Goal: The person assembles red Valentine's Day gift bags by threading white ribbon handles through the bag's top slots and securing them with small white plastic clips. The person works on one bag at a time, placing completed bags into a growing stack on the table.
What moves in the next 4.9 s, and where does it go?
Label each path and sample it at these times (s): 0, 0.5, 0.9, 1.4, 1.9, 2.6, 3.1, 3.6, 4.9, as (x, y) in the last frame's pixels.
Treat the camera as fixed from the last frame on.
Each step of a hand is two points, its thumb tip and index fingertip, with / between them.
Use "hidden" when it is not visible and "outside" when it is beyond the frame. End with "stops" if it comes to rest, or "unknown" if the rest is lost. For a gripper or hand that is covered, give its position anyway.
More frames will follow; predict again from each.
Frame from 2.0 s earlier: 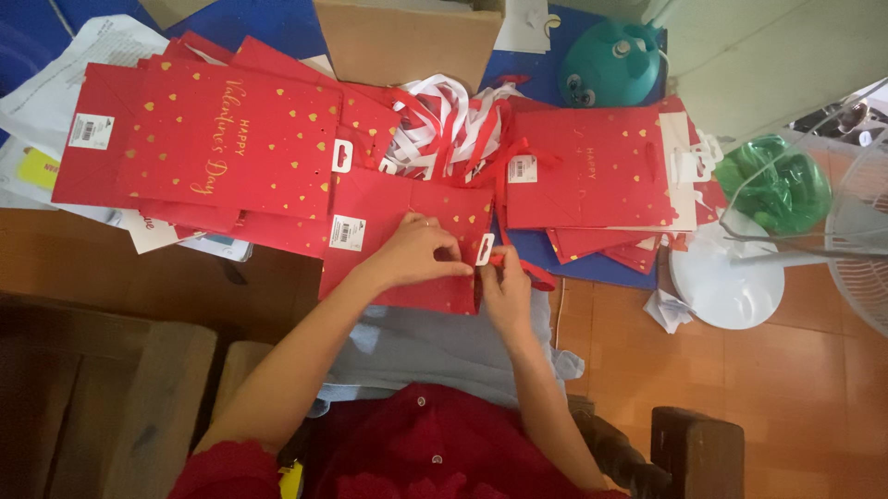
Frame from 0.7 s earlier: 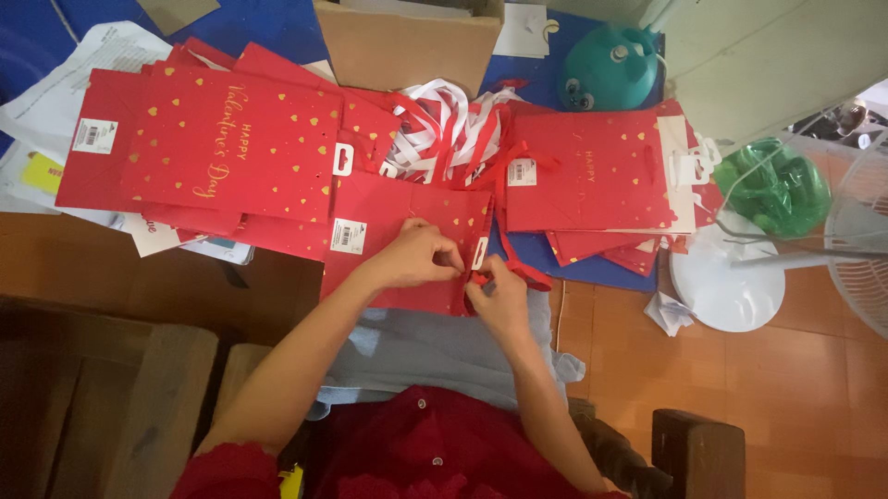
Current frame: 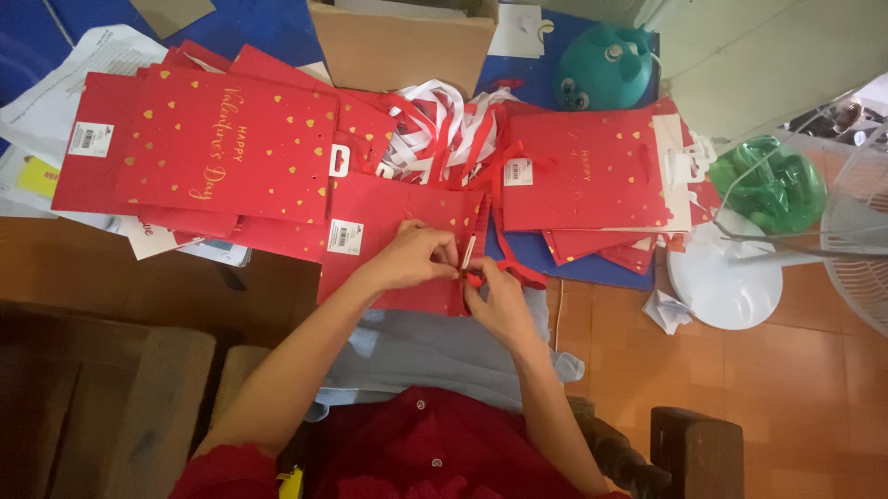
red gift bag with gold hearts: (401, 245) (402, 245) (401, 243) (389, 218) (437, 199) (263, 166) stops
red gift bag with gold hearts: (581, 171) (581, 171) (581, 171) (581, 171) (581, 171) (581, 171) (574, 174) (566, 170) (394, 221)
red ribbon handle: (513, 266) (512, 266) (511, 239) (503, 227) hidden hidden hidden hidden hidden
red ribbon handle: (520, 154) (520, 154) (520, 154) (520, 154) (520, 154) (520, 154) (520, 154) (526, 159) (457, 222)
left hand: (456, 276)/(450, 267) (463, 283)/(447, 271) (449, 260)/(447, 251) (414, 227)/(426, 216) (494, 291)/(477, 279) (483, 240)/(470, 234) (556, 251)/(565, 206) (530, 225)/(527, 178) (450, 227)/(444, 217)
right hand: (466, 282)/(469, 264) (468, 286)/(469, 270) (517, 229)/(519, 222) (479, 142)/(487, 88) (527, 206)/(516, 188) (478, 196)/(474, 176) (596, 210)/(644, 186) (585, 201)/(598, 176) (470, 246)/(467, 213)

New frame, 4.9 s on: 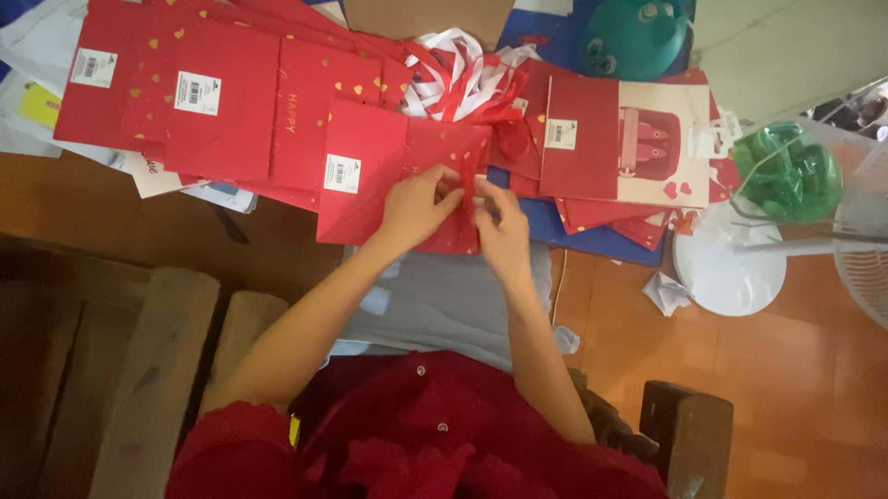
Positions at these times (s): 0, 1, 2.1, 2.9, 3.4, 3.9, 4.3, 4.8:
red gift bag with gold hearts: (404, 179) (395, 190) (395, 185) (395, 200) (402, 206) stops
red ribbon handle: (469, 183) (468, 184) (492, 185) (473, 190) (467, 196) (469, 191) (465, 183) (464, 181)
right hand: (478, 213)/(477, 178) (461, 202)/(462, 181) (478, 188)/(485, 164) (477, 198)/(476, 194) stops

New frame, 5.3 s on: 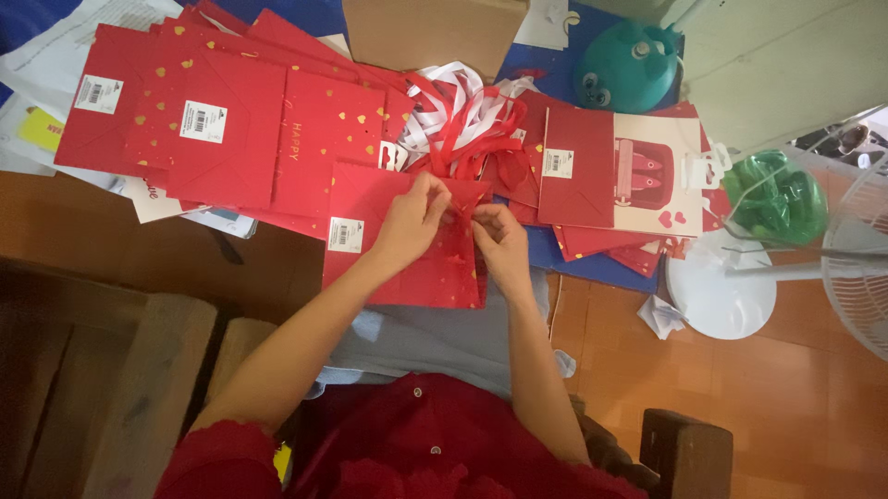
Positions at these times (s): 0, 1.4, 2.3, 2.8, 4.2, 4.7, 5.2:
red ribbon handle: (458, 205) (436, 259) (433, 262) (433, 259) (416, 180) stops
left hand: (451, 195)/(443, 189) (457, 211)/(452, 210) (455, 212)/(450, 210) (458, 216)/(453, 212) (471, 245)/(460, 232) (474, 247)/(449, 244) (463, 250)/(441, 253)
right hand: (474, 224)/(474, 214) (472, 225)/(467, 221) (475, 222)/(477, 220) (475, 224)/(476, 223) (492, 235)/(488, 224) (471, 247)/(470, 227) (462, 251)/(466, 242)

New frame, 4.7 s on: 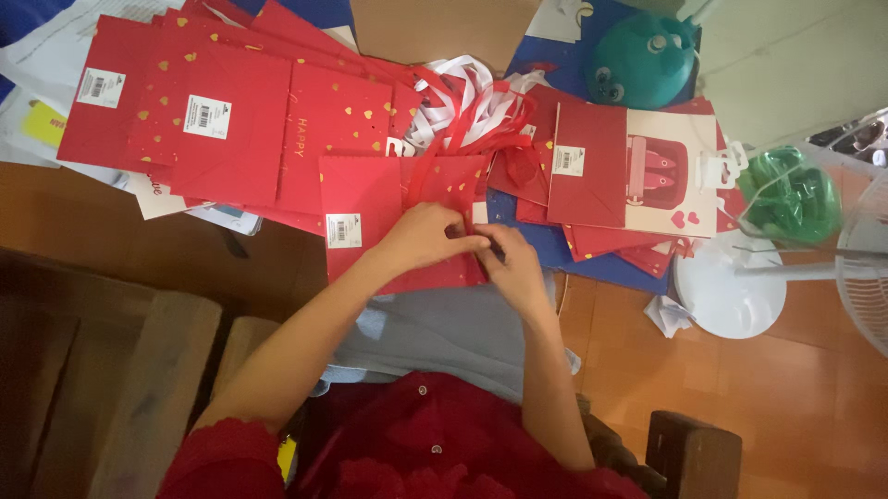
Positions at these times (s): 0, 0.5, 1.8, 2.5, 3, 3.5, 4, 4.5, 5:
red ribbon handle: (422, 175) (421, 175) (472, 236) (477, 235) stops
right hand: (477, 245)/(476, 225) (468, 249)/(472, 240) (489, 232)/(489, 227) (490, 226)/(492, 222) (472, 245)/(473, 226) (487, 232)/(488, 225) (469, 245)/(473, 221) (485, 231)/(485, 226) (475, 239)/(475, 225)

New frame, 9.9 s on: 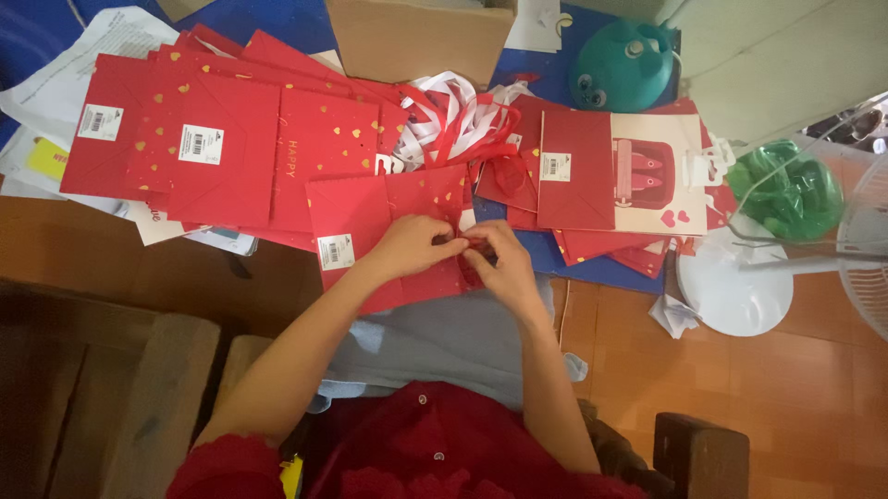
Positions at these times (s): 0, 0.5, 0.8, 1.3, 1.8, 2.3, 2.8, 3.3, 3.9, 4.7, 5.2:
red ribbon handle: (477, 245) (479, 245) (479, 246) (478, 244) (485, 245) (501, 237) (496, 257) (498, 259) (491, 260) (498, 233) (483, 118)
right hand: (468, 251)/(470, 239) (469, 248)/(472, 237) (467, 250)/(472, 242) (466, 251)/(469, 237) (467, 252)/(471, 239) (485, 238)/(486, 235) (471, 250)/(474, 241) (479, 247)/(473, 243) (475, 255)/(473, 242) (489, 229)/(487, 218) (494, 91)/(501, 42)

